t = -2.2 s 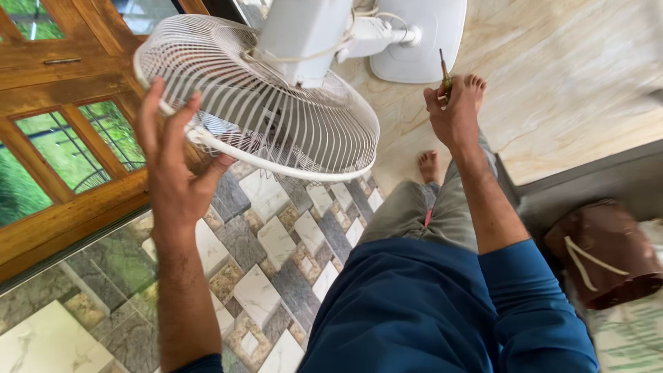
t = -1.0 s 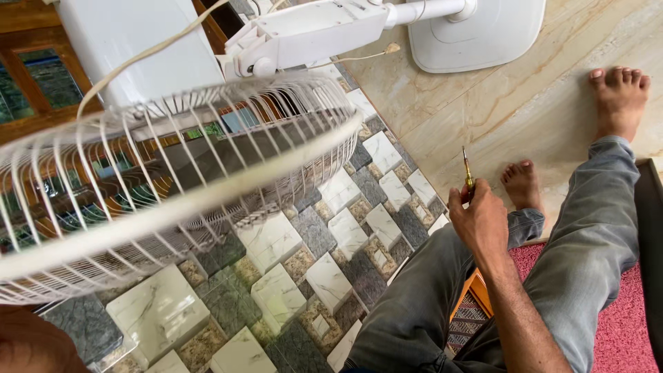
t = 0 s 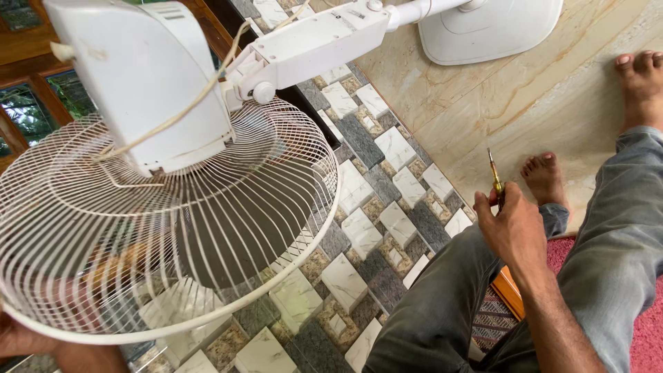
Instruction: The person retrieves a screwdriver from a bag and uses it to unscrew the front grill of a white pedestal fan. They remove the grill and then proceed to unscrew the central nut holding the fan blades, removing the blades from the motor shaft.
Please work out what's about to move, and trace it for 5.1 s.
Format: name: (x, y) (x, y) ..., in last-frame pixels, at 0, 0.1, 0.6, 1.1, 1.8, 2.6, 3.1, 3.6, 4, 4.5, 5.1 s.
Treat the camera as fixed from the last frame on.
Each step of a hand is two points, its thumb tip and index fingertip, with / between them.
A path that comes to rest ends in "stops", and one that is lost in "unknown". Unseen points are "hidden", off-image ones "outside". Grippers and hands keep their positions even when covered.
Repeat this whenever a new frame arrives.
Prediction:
white pedestal fan: (192, 150) (185, 162) (106, 158) (113, 180) (176, 103) (160, 152) (187, 122) (189, 143) (167, 165) (158, 171) (205, 144)
yellow-handled screwdriver: (496, 178) (500, 179) (602, 211) (652, 210) (640, 224) (643, 176) (634, 189) (623, 187) (617, 189) (623, 187) (591, 187)
left hand: (33, 309)/(43, 300) (17, 318)/(28, 308) outside (107, 250)/outside (46, 99)/outside (25, 123)/(16, 97) (70, 103)/(28, 89) (99, 149)/(92, 155) (66, 196)/(100, 175) (34, 229)/(81, 195) (164, 152)/(89, 128)
right hand: (478, 195)/(496, 203) (481, 195)/(499, 200) (575, 233)/(598, 238) (625, 242)/(655, 242) (613, 252)/(644, 254) (628, 215)/(661, 211) (620, 222)/(651, 222) (615, 223)/(646, 221) (609, 224)/(638, 224) (612, 221)/(643, 221) (586, 219)/(614, 218)

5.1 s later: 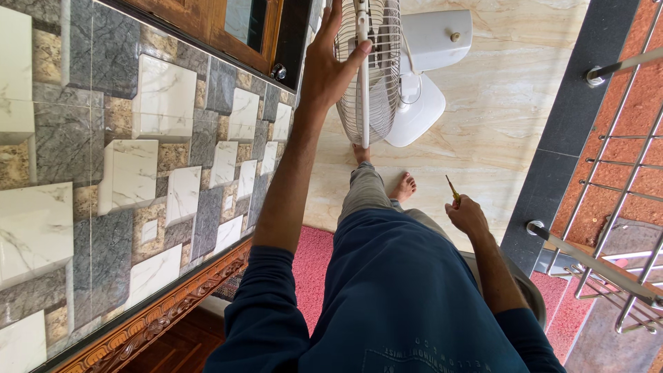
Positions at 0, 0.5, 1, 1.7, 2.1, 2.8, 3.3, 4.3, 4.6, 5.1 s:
white pedestal fan: (396, 64) (392, 61) (396, 59) (385, 21) (402, 6) (421, 26) (432, 44) (418, 35) (407, 31) (396, 23)
yellow-handled screwdriver: (455, 194) (453, 193) (458, 184) (400, 87) (387, 90) (396, 87) (400, 88) (392, 65) (384, 77) (383, 105)
left hand: (370, 49)/outside (366, 48)/outside (361, 61)/(326, 13) (370, 49)/(380, 45) (381, 38)/(384, 37) (388, 36)/(389, 39) (393, 39)/(390, 38) (385, 33)/(389, 35) (387, 67)/(389, 61) (380, 70)/(379, 65)
right hand: (447, 206)/(454, 210) (445, 206)/(453, 210) (446, 194)/(452, 199) (402, 105)/(407, 86) (389, 106)/(393, 91) (396, 100)/(408, 90) (397, 101)/(408, 94) (403, 93)/(401, 78) (393, 95)/(391, 86) (392, 120)/(387, 117)

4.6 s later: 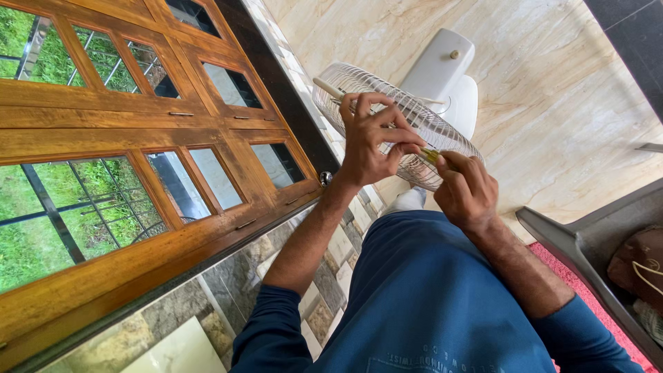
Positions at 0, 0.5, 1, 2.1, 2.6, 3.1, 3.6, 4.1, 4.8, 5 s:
white pedestal fan: (420, 109) (406, 111) (400, 115) (399, 121) (400, 118) (408, 124) (424, 130) stops
yellow-handled screwdriver: (429, 154) (438, 167) (438, 170) (430, 181) (430, 182) (430, 189) (434, 187) (430, 189) (438, 184) (436, 188)
left hand: (425, 145)/(424, 139) (422, 152)/(418, 149) (420, 156)/(416, 157) (418, 171)/(415, 164) (417, 167)/(414, 165) (415, 171)/(412, 168) (421, 175)/(419, 169) stops
right hand: (447, 161)/(442, 158) (460, 175)/(449, 171) (458, 186)/(456, 171) (439, 199)/(445, 186) (445, 198)/(446, 187) (455, 186)/(441, 186) (445, 204)/(447, 189) (442, 209)/(443, 196) (448, 205)/(452, 192) (462, 199)/(461, 182)

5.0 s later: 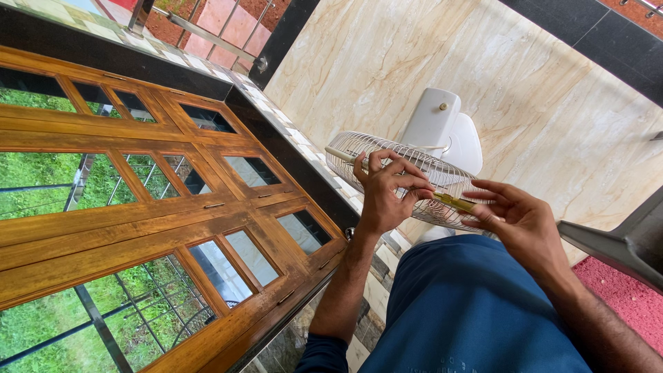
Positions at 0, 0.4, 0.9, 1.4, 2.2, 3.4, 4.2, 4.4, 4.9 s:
right hand: (480, 205)/(474, 189) (473, 214)/(474, 203) (473, 211)/(468, 197) (475, 211)/(471, 196) (475, 207)/(471, 190) (474, 211)/(473, 198) (471, 214)/(469, 198) (478, 209)/(471, 195) (468, 210)/(466, 197)

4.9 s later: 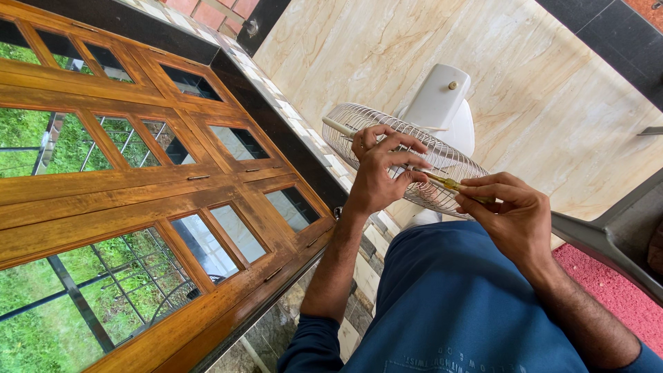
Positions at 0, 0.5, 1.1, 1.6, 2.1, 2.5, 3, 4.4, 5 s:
white pedestal fan: (422, 131) (420, 131) (419, 131) (418, 132) (418, 132) (418, 135) (416, 133) (410, 138) (409, 137)
right hand: (461, 199)/(461, 186) (470, 194)/(461, 186) (476, 189)/(462, 189) (474, 191)/(461, 186) (465, 201)/(460, 187) (465, 201)/(461, 187) (467, 198)/(462, 186) (469, 199)/(464, 187) (459, 198)/(459, 184)

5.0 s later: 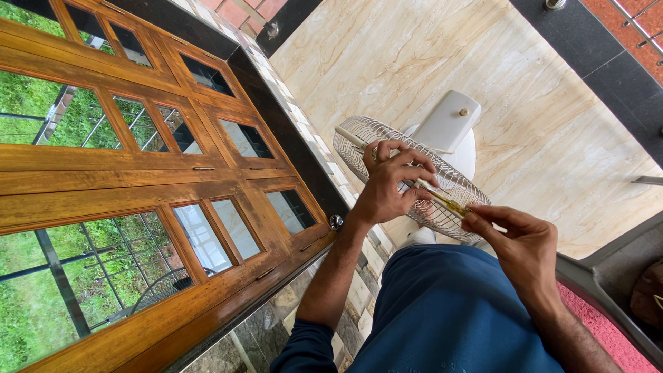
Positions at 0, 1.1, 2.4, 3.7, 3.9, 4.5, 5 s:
white pedestal fan: (432, 153) (431, 155) (470, 146) (477, 137) (488, 136) (516, 116) (563, 124)
yellow-handled screwdriver: (454, 206) (497, 189) (531, 118) (499, 72) (490, 63) (483, 53) (514, 17)
left hand: (433, 197)/(436, 185) (396, 172)/(364, 142) (484, 192)/(497, 178) (544, 158)/(553, 146) (567, 153)/(571, 135) (614, 108)/(616, 89) (598, 118)/(591, 100)
right hand: (474, 221)/(475, 207) (482, 198)/(495, 195) (530, 101)/(507, 106) (493, 59)/(462, 77) (482, 57)/(457, 80) (474, 54)/(457, 76) (511, 29)/(510, 33)

